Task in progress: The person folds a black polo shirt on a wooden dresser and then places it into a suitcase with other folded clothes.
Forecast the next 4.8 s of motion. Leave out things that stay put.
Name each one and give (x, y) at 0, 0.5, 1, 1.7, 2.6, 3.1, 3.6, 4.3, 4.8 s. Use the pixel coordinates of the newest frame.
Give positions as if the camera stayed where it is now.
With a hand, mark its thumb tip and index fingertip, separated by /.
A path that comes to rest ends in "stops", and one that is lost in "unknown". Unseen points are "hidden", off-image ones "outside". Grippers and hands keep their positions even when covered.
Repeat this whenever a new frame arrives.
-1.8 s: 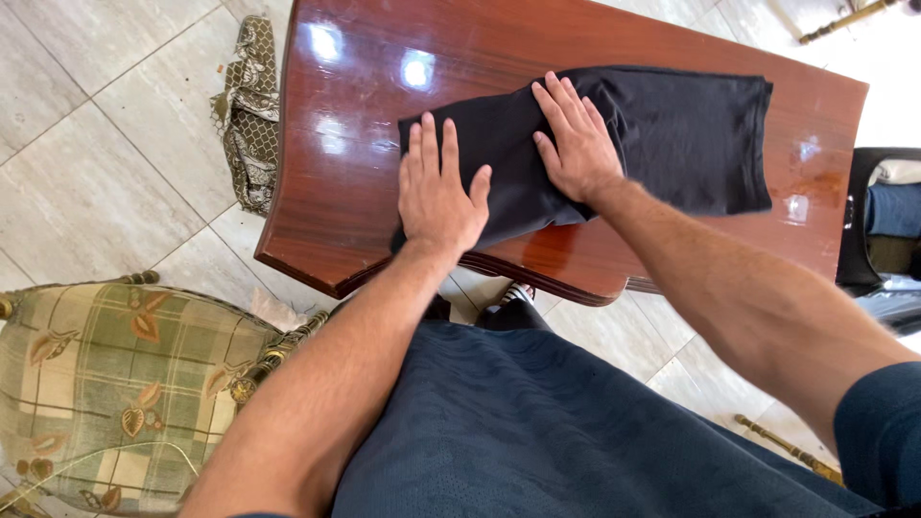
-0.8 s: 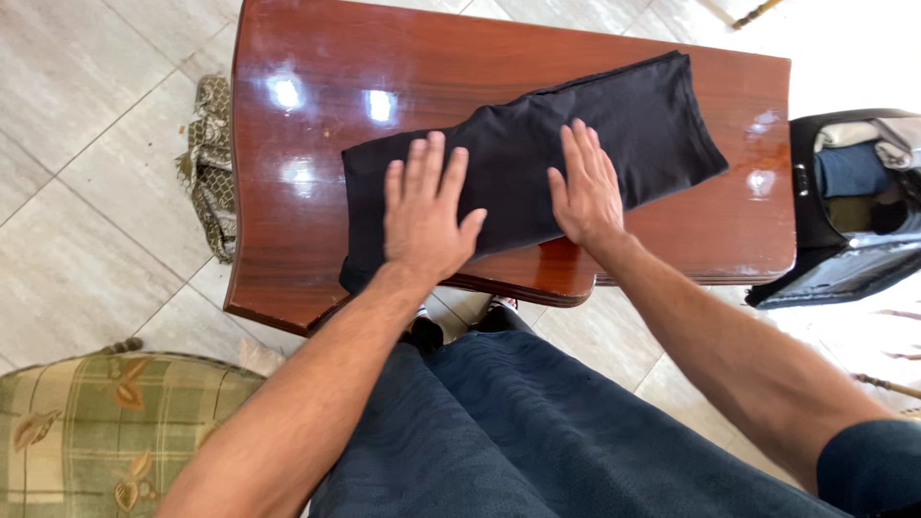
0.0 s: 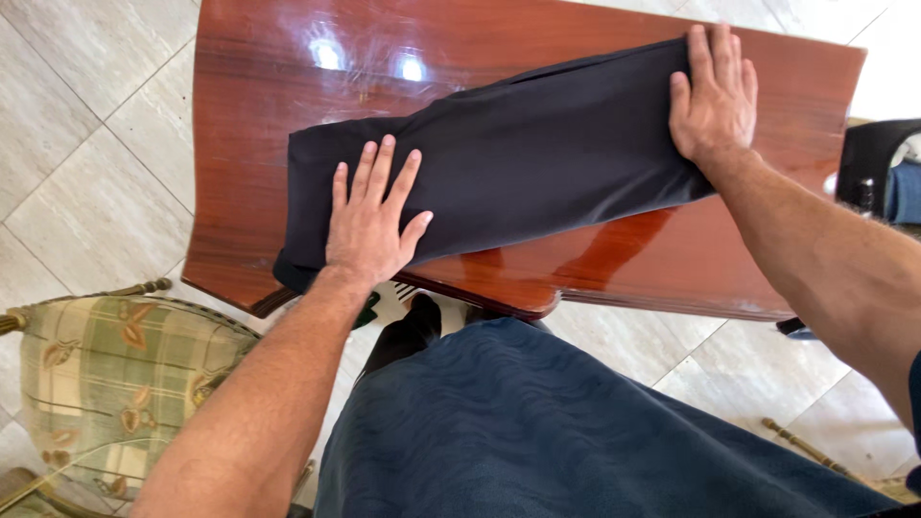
black polo shirt: (515, 158) (506, 163) (553, 139) (579, 138) (590, 170) (587, 180) (599, 155) (597, 142) (592, 141)
left hand: (428, 217)/(415, 151) (447, 216)/(421, 154) (562, 226)/(510, 178) (577, 257)/(554, 193) (532, 337)/(568, 251) (525, 335)/(547, 276) (552, 252)/(542, 234) (552, 206)/(537, 214) (551, 203)/(535, 215)
right hand: (675, 81)/(695, 29) (544, 214)/(568, 173) (635, 75)/(628, 21) (597, 196)/(595, 142) (599, 331)/(624, 262) (602, 340)/(605, 299) (655, 255)/(648, 247) (668, 214)/(671, 207) (663, 230)/(707, 195)

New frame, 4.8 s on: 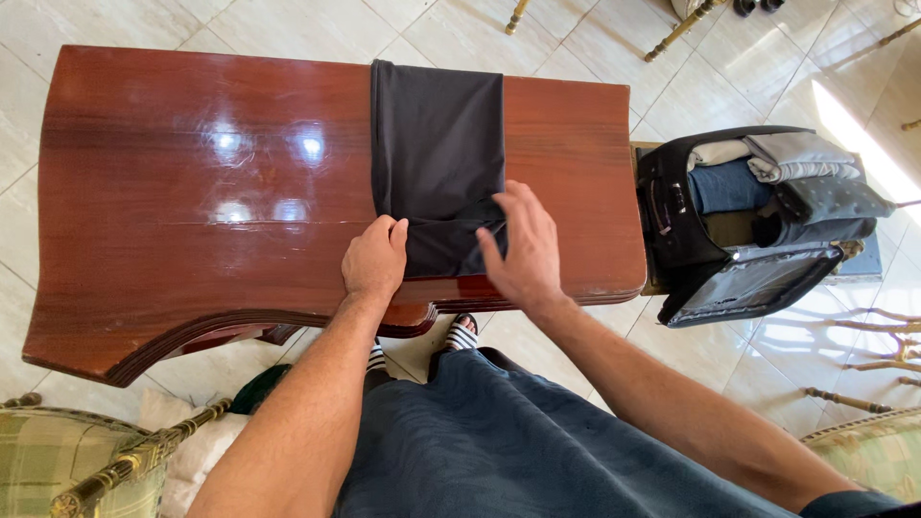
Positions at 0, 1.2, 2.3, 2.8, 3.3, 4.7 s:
black polo shirt: (440, 170) (434, 175) (463, 169) (462, 171) (463, 179) (432, 190)
left hand: (404, 221)/(396, 235) (410, 287)/(408, 270) (406, 205)/(387, 216) (405, 220)/(388, 234) (404, 223)/(387, 243) (387, 302)/(387, 238)
right hand: (491, 225)/(516, 191) (492, 285)/(479, 249) (508, 211)/(524, 218) (462, 267)/(462, 217) (467, 291)/(463, 224) (464, 306)/(456, 241)

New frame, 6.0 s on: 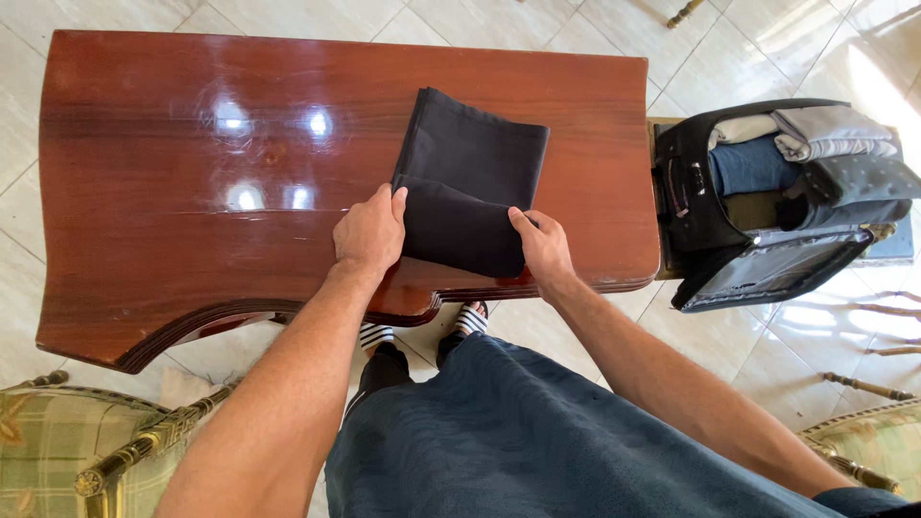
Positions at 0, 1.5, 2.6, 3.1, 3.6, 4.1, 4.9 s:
black polo shirt: (468, 184) (456, 210) (453, 212) (451, 243) (469, 283) (552, 333) (671, 290)
left hand: (403, 190)/(388, 204) (410, 282)/(423, 223) (388, 180)/(363, 188) (400, 241)/(352, 233) (430, 253)/(420, 247) (540, 304)/(529, 290) (728, 248)/(727, 228)
right hand: (514, 208)/(509, 224) (498, 291)/(493, 232) (499, 176)/(524, 172) (484, 253)/(517, 269) (504, 307)/(493, 310) (622, 363)/(604, 355) (778, 343)/(759, 330)

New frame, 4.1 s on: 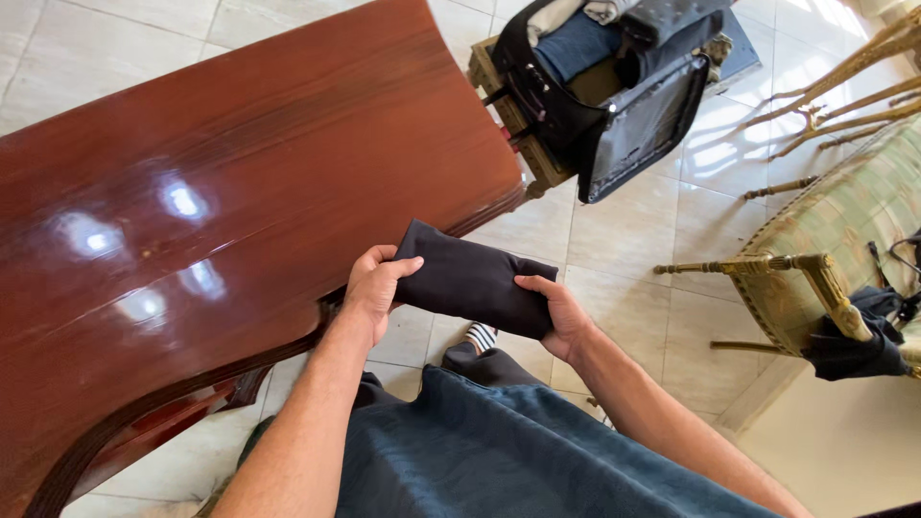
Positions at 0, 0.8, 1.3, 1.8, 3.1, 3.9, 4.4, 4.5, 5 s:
black polo shirt: (472, 282) (568, 187) (559, 101) (548, 94) (549, 96) (542, 74) stops
left hand: (419, 262)/(408, 254) (573, 128)/(567, 110) (569, 31)/(570, 14) (546, 20)/(536, 19) (575, 51)/(572, 18) (615, 43)/(600, 6) (633, 36)/(626, 43) (637, 56)/(631, 63) (640, 116)/(636, 119)
right hand: (522, 277)/(509, 277) (651, 190)/(635, 187) (616, 101)/(610, 103) (599, 81)/(603, 81) (584, 87)/(598, 32) (635, 59)/(633, 56) (677, 15)/(661, 25) (679, 29)/(663, 40) (666, 105)/(651, 115)

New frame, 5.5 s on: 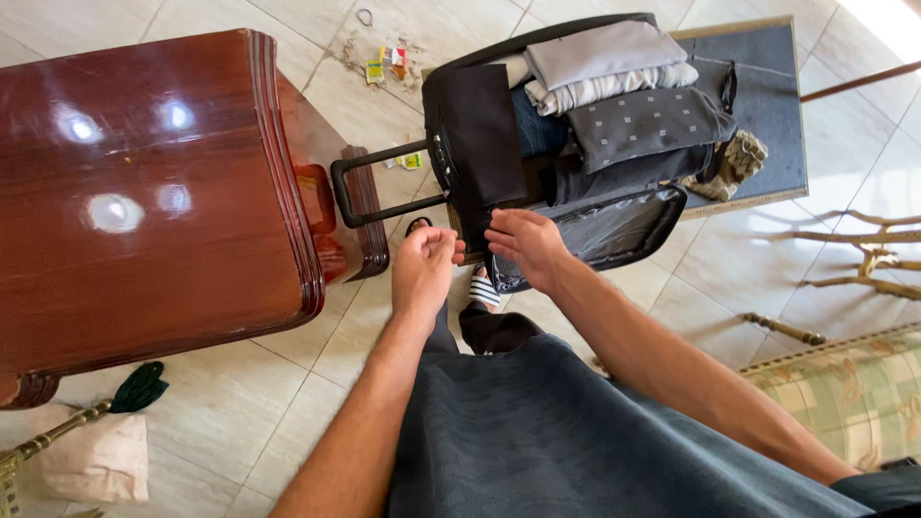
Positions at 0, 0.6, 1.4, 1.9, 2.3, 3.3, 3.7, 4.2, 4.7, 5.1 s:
black polo shirt: (482, 137) (481, 153) (513, 157) (628, 113) (627, 103) stops
left hand: (449, 234)/(455, 236) (476, 100)/(435, 66) (471, 96)/(484, 110) (582, 96)/(574, 90) (590, 104)/(570, 101) (652, 100)/(633, 58) (634, 104)/(620, 63) (646, 84)/(622, 52) (627, 54)/(595, 34) (625, 53)/(589, 33)
right hand: (497, 220)/(492, 218) (496, 181)/(519, 194) (577, 160)/(571, 135) (709, 77)/(712, 62) (714, 74)/(717, 51) (652, 111)/(668, 53) (639, 111)/(658, 54) (633, 57)/(634, 13) (627, 72)/(630, 29) (632, 70)/(639, 27)

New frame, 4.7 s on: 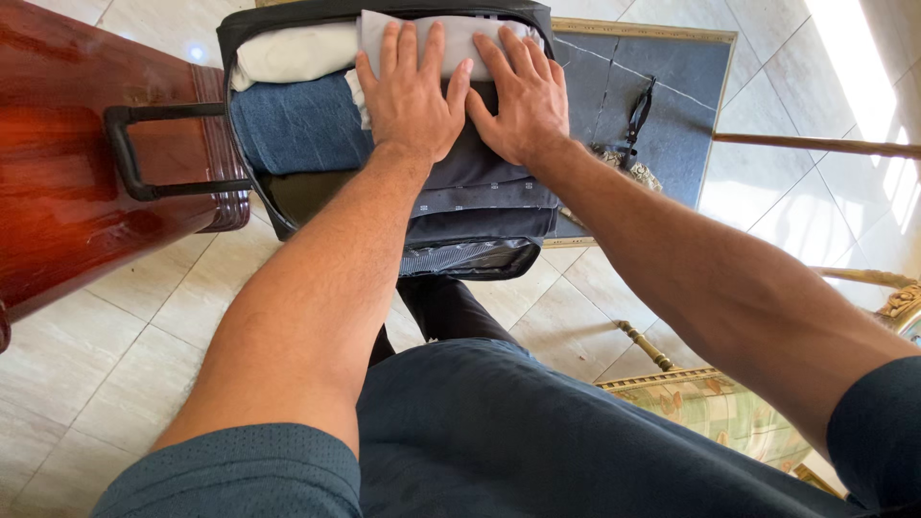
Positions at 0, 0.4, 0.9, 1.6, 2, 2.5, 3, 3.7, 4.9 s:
left hand: (467, 69)/(435, 25) (461, 68)/(422, 23) (474, 253)/(484, 145) (473, 242)/(508, 137) (471, 236)/(505, 141) (373, 270)/(353, 241) outside outside outside
right hand: (465, 94)/(478, 32) (469, 95)/(487, 34) (483, 234)/(507, 121) (528, 175)/(569, 139) (534, 163)/(565, 133) (407, 244)/(390, 227) outside outside outside

